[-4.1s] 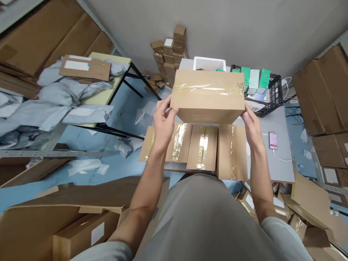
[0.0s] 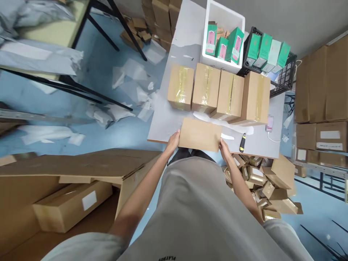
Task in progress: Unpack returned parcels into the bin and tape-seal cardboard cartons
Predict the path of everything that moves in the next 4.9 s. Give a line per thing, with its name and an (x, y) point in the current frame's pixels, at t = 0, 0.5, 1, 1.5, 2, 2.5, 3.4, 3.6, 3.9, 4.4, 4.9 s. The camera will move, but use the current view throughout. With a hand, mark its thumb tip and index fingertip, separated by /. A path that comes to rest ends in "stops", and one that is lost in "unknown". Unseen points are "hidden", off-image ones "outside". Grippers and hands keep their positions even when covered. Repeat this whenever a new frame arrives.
left hand: (178, 129)/(184, 133) (176, 138)/(181, 142) (185, 136)/(185, 136) (181, 132)/(181, 133) (189, 145)/(186, 140) (184, 137)/(184, 138) (185, 138)/(183, 135) (185, 135)/(183, 134) (181, 139)/(180, 138) (190, 146)/(186, 139) (185, 135)/(184, 135)
right hand: (221, 138)/(216, 135) (216, 152)/(214, 149) (226, 138)/(223, 138) (226, 136)/(222, 138) (216, 149)/(216, 144) (219, 141)/(217, 143) (224, 140)/(221, 140) (223, 137)/(220, 138) (223, 141)/(221, 140) (217, 149)/(216, 144) (222, 138)/(216, 139)

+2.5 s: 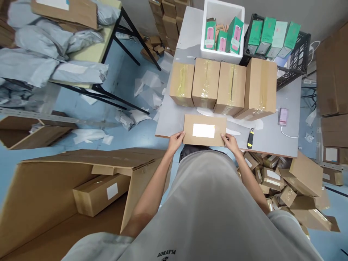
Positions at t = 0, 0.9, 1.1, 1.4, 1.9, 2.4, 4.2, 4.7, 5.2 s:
long taped cardboard box with white label: (204, 130) (205, 131) (205, 131) (204, 131) (205, 130) (203, 128) (220, 134) (212, 132) (205, 120)
left hand: (185, 131)/(187, 133) (185, 131)/(185, 129) (186, 128)/(185, 128) (183, 133)/(183, 133) (192, 140)/(189, 133) (186, 128)/(186, 130) (228, 151)/(235, 142) (204, 138)/(203, 127) unknown
right hand: (221, 134)/(219, 138) (226, 132)/(224, 133) (224, 130)/(223, 132) (227, 135)/(225, 135) (219, 143)/(219, 138) (224, 131)/(220, 133) (240, 135)/(235, 140) (233, 136)/(229, 136) (217, 130)/(216, 123)

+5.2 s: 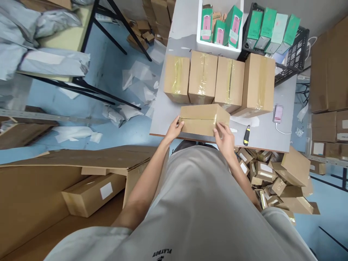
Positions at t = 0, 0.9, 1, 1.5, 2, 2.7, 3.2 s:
long taped cardboard box with white label: (204, 120) (186, 122) (191, 123) (209, 124) (195, 119) (221, 122) (236, 125)
right hand: (216, 129)/(214, 122) (192, 124)/(193, 120) (199, 124)/(202, 120) (223, 128)/(225, 125) (213, 124)/(213, 123) (237, 122)/(233, 122) (259, 128)/(251, 129)

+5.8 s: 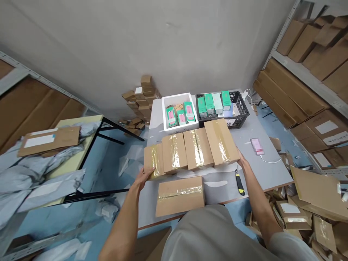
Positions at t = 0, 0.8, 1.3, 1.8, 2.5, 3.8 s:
long taped cardboard box with white label: (180, 196) (180, 196) (185, 192) (192, 191) stops
small taped cardboard box: (154, 161) (179, 149) stops
medium taped cardboard box: (175, 152) (197, 144) stops
medium taped cardboard box: (198, 148) (219, 141) stops
large taped cardboard box: (221, 141) (243, 136) (240, 133) stops
black and yellow utility knife: (239, 183) (239, 183) (237, 177) (209, 178) (172, 203) (209, 190)
left hand: (158, 165)/(150, 164) (179, 154)/(173, 154) (161, 185)/(160, 184) (170, 200)/(164, 186) (168, 213)/(173, 192) (169, 209)/(171, 192)

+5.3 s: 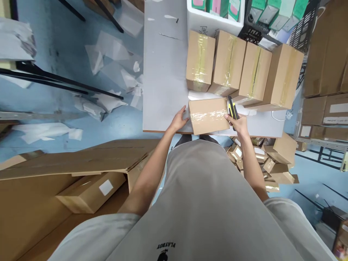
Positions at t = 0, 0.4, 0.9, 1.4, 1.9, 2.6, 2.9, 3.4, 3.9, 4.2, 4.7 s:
black and yellow utility knife: (233, 109) (237, 113) (199, 127) (195, 125) (193, 132) (232, 120) (231, 122) (226, 122) (227, 123) (226, 122) (228, 131)
left hand: (192, 117)/(188, 104) (196, 108)/(195, 101) (195, 109)/(195, 102) (196, 109)/(196, 102) (194, 108)/(195, 103) (197, 102)/(196, 96) (222, 118)/(225, 115) (223, 119)/(225, 114) (223, 119)/(226, 116) (223, 120)/(227, 116) (221, 120)/(226, 119)
right hand: (223, 113)/(228, 117) (232, 117)/(231, 117) (199, 132)/(200, 119) (198, 134)/(200, 120) (198, 147)/(197, 132) (230, 124)/(234, 115) (231, 126)/(232, 117) (227, 132)/(227, 121) (227, 135)/(227, 121) (226, 133)/(227, 119) (228, 143)/(229, 131)

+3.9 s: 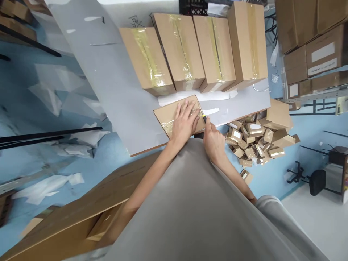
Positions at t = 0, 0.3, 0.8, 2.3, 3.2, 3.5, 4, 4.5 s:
long taped cardboard box with white label: (179, 117) (179, 117) (182, 117) (167, 123) (179, 119) stops
black and yellow utility knife: (205, 119) (204, 118) (209, 126) (199, 113) (203, 105) (175, 123) (168, 123) (192, 114)
left hand: (199, 117)/(202, 112) (200, 117)/(203, 111) (199, 118)/(203, 114) (161, 132)/(163, 121) (162, 132)/(157, 120) stops
right hand: (209, 131)/(206, 116) (208, 130)/(204, 114) (213, 139)/(212, 126) (191, 109)/(198, 114) (202, 111)/(202, 106) (176, 127)/(171, 121) (174, 124)/(166, 122) (196, 115)/(194, 115)

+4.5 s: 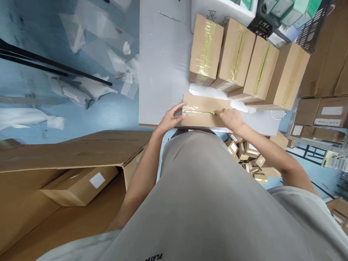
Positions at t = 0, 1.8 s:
left hand: (187, 116)/(186, 104) (191, 98)/(191, 92)

